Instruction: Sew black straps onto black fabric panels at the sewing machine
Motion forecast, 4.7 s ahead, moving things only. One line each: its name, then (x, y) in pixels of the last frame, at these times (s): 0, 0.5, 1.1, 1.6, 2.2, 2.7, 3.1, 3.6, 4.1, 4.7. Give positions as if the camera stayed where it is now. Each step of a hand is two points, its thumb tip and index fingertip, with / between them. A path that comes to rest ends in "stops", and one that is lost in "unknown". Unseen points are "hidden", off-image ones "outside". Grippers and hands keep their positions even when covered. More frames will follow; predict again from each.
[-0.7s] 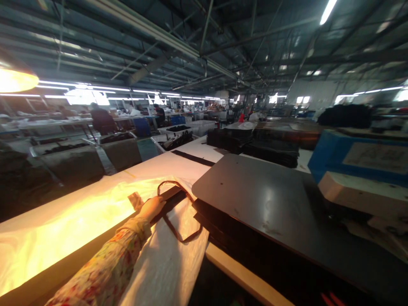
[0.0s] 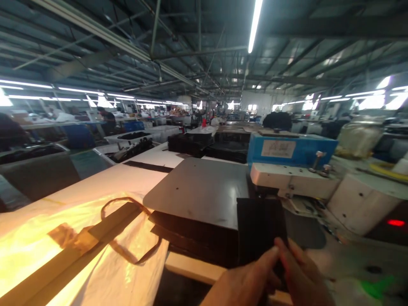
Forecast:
black fabric strap: (263, 251) (279, 260) (283, 257) (284, 255) (283, 253) (280, 247) (275, 240) (271, 231) (267, 222) (262, 213)
left hand: (274, 305)/(275, 247) (261, 224)/(260, 213) (262, 219)/(259, 209) (261, 216)/(258, 207) (261, 215)/(258, 206) stops

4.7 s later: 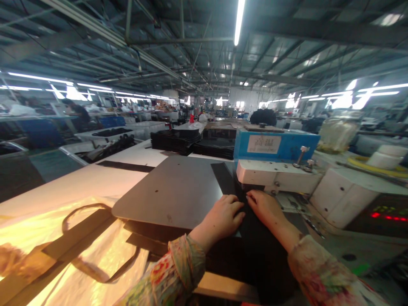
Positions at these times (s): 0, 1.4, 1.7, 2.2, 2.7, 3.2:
black fabric strap: (249, 213) (243, 199) (239, 194) (233, 189) (227, 182) (220, 173)
left hand: (246, 214)/(247, 207) (246, 215)/(247, 207) (246, 215)/(247, 208) (248, 219)/(247, 207) (237, 208)/(243, 205) (230, 195)/(229, 197)

